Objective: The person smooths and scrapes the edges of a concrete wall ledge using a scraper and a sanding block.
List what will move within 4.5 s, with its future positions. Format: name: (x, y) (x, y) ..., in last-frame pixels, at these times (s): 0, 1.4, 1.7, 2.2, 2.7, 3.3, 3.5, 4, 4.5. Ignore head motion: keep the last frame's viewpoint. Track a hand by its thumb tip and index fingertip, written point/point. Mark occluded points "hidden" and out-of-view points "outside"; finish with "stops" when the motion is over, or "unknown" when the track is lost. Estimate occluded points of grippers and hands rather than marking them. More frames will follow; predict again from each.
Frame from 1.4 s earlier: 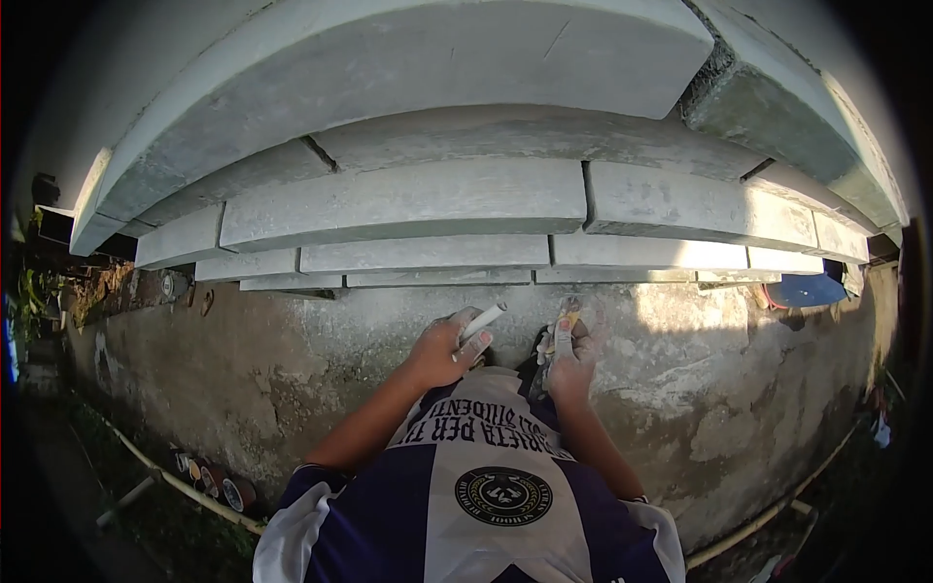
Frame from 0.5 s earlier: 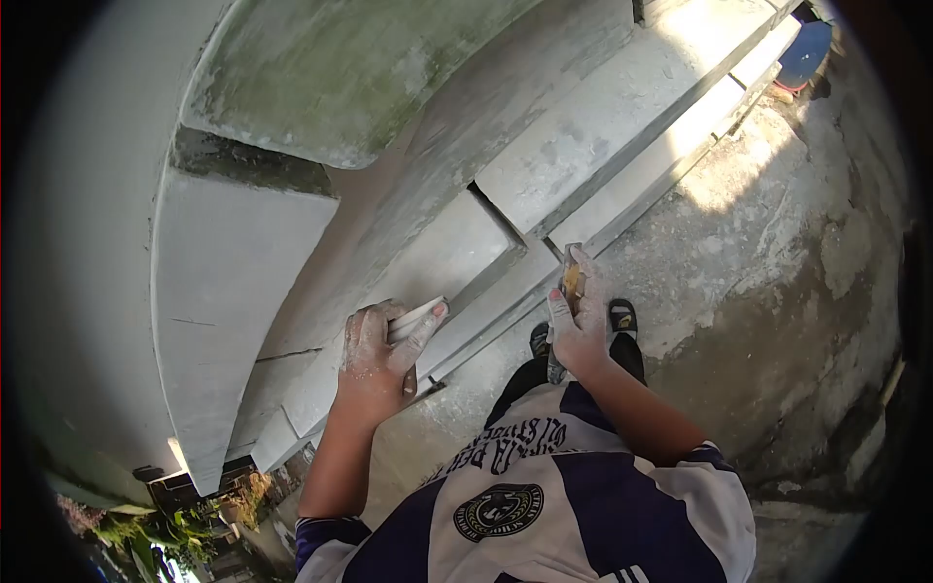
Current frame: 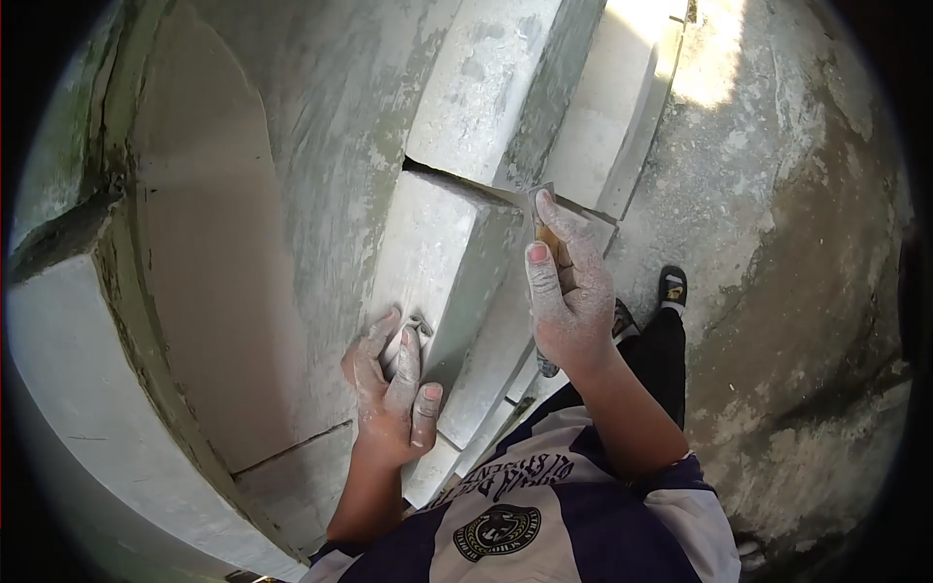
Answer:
yellow-bladed scraper with dark handle: (551, 262) (546, 243) (542, 241) (545, 202) (555, 206) (574, 148) (568, 155) (597, 57) (609, 71)
right hand: (533, 248)/(534, 209) (522, 232)/(524, 180) (519, 234)/(518, 189) (519, 195)/(518, 149) (529, 174)/(532, 126) (551, 117)/(544, 79) (548, 118)/(539, 83) (584, 19)/outside (595, 33)/(587, 12)

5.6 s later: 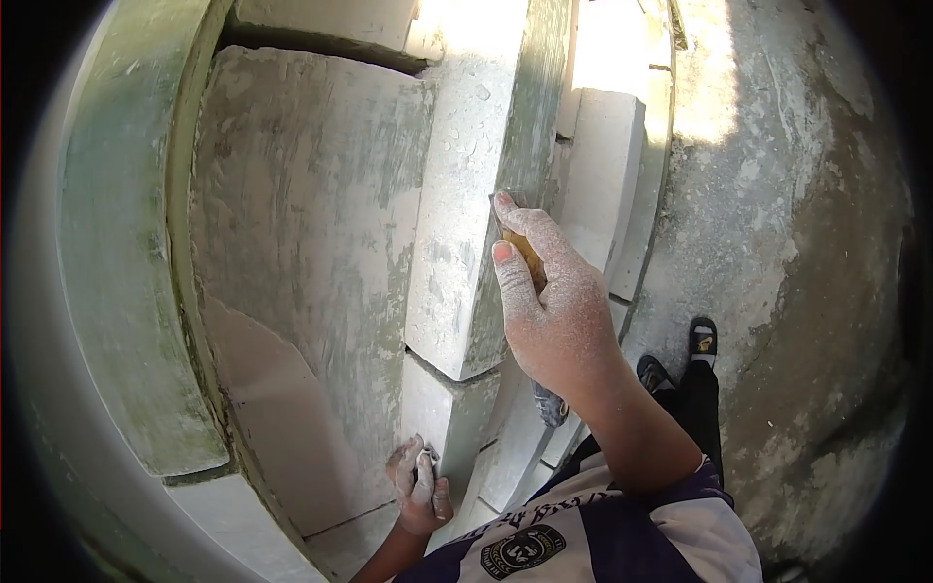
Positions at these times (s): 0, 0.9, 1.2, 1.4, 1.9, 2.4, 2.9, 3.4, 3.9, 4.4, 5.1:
yellow-bladed scraper with dark handle: (534, 277) (577, 239) (581, 240) (583, 223) (585, 230) (583, 240) (582, 216) (585, 205) (585, 197) (585, 209) (586, 186)
right hand: (501, 258)/(498, 220) (560, 203)/(554, 180) (562, 200)/(555, 179) (563, 193)/(557, 173) (563, 197)/(558, 177) (562, 197)/(557, 177) (563, 188)/(556, 172) (565, 174)/(556, 160) (565, 165)/(557, 149) (563, 175)/(559, 153) (564, 148)/(563, 127)

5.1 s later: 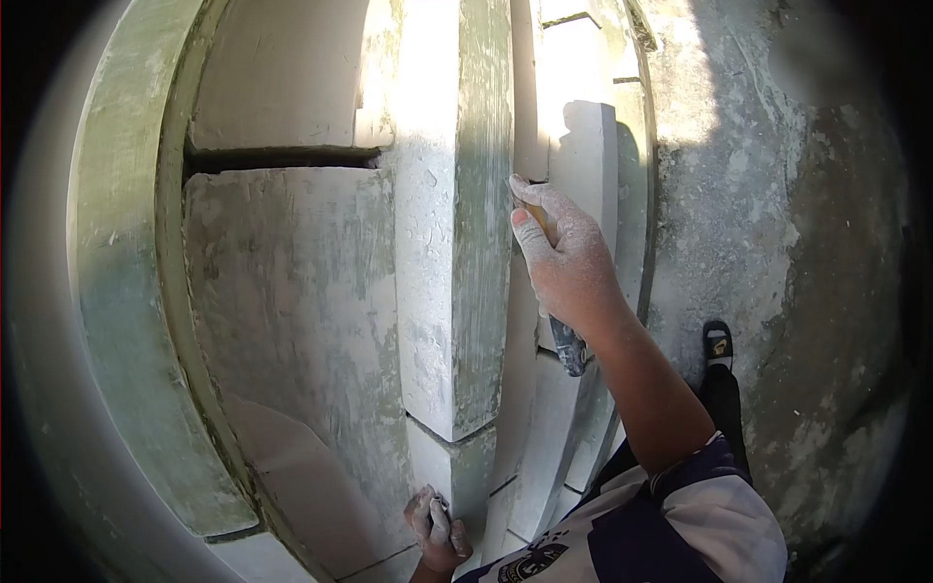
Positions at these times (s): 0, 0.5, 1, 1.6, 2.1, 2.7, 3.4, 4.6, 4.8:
yellow-bladed scraper with dark handle: (548, 248) (551, 301) (541, 330) (544, 332) (544, 333) (532, 410) (536, 397) (529, 437) (531, 441)
right hand: (519, 216)/(519, 190) (522, 270)/(519, 242) (515, 314)/(512, 284) (517, 312)/(515, 280) (517, 312)/(517, 281) (509, 392)/(508, 360) (513, 378)/(515, 346) (510, 425)/(510, 397) (512, 429)/(510, 401)

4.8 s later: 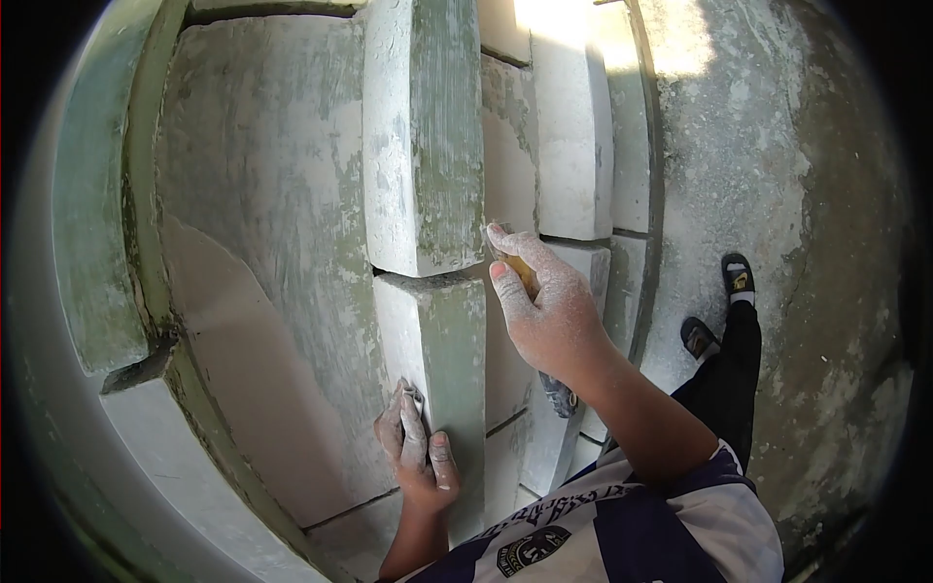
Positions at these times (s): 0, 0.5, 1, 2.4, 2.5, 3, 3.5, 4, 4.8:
yellow-bladed scraper with dark handle: (529, 294) (526, 310) (523, 275) (531, 315) (540, 308) (517, 128) (530, 157) (525, 139) (521, 101)
right hand: (501, 272)/(497, 239) (501, 277)/(496, 242) (495, 252)/(491, 215) (505, 296)/(504, 263) (517, 295)/(518, 262) (490, 104)/(488, 97) (498, 126)/(498, 118) (496, 122)/(493, 106) (494, 83)/(493, 72)

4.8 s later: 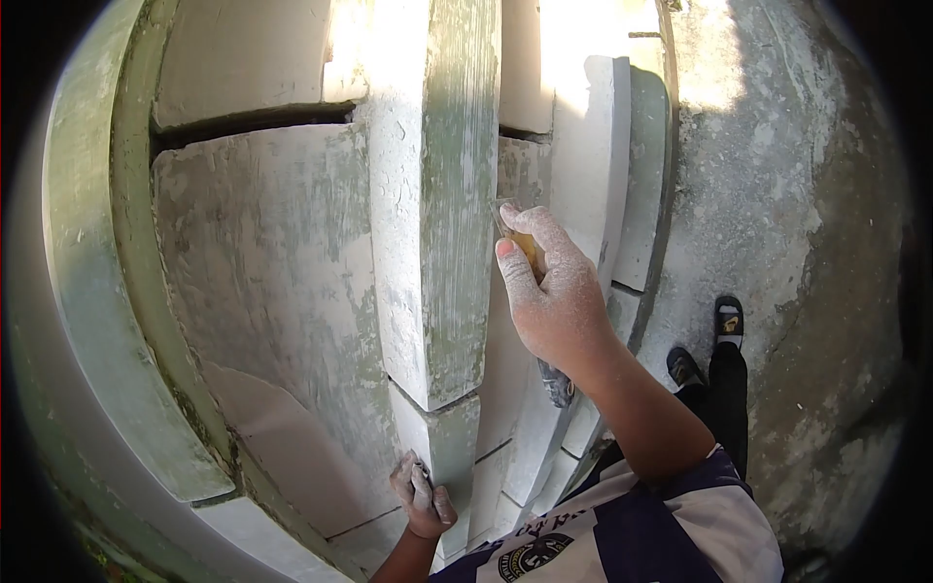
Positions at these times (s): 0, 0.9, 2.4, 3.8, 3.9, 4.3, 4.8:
yellow-bladed scraper with dark handle: (531, 274) (536, 255) (531, 219) (523, 240) (522, 283) (521, 270) (512, 380)
right hand: (506, 251)/(507, 223) (510, 229)/(514, 209) (503, 198)/(509, 173) (496, 216)/(504, 190) (496, 257)/(499, 227) (497, 253)/(500, 225) (484, 368)/(484, 338)

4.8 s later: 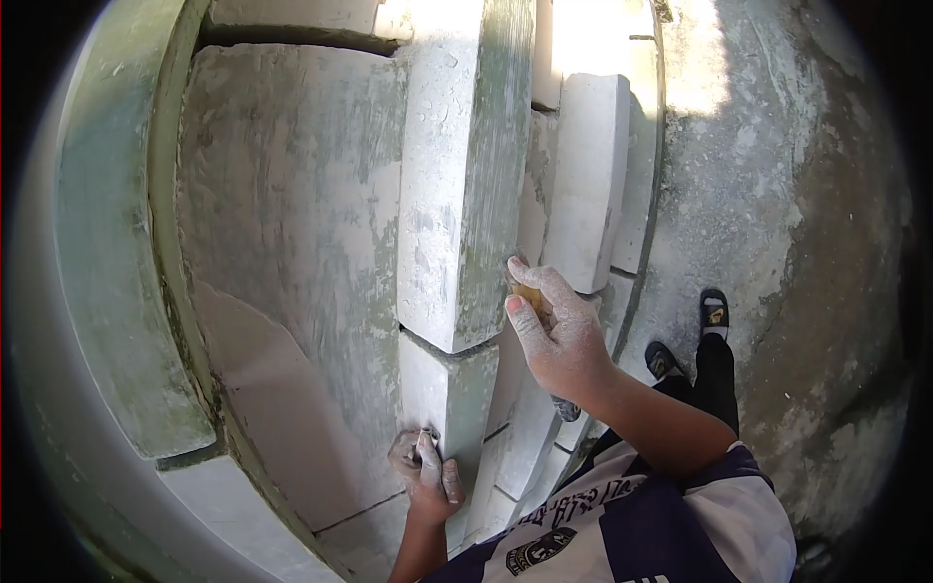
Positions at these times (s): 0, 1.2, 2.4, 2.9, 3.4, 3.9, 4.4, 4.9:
yellow-bladed scraper with dark handle: (539, 318) (494, 465) (410, 439) (412, 433) (411, 424) (413, 424) (414, 418) (415, 378)
folded, curled white sandpaper: (423, 449) (525, 459) (545, 217) (515, 210) (509, 197) (514, 74) (491, 305) (512, 207)
left hand: (447, 461)/(422, 430) (527, 504)/(506, 411) (437, 439)/(410, 418) (436, 432)/(418, 423) (433, 428)/(416, 419) (433, 427)/(415, 413) (436, 430)/(412, 413) (419, 398)/(411, 394)
right hand: (512, 303)/(509, 275) (510, 459)/(512, 433) (544, 225)/(544, 211) (519, 232)/(516, 222) (513, 224)/(507, 182) (526, 111)/(511, 68) (497, 311)/(477, 291) (513, 238)/(503, 193)

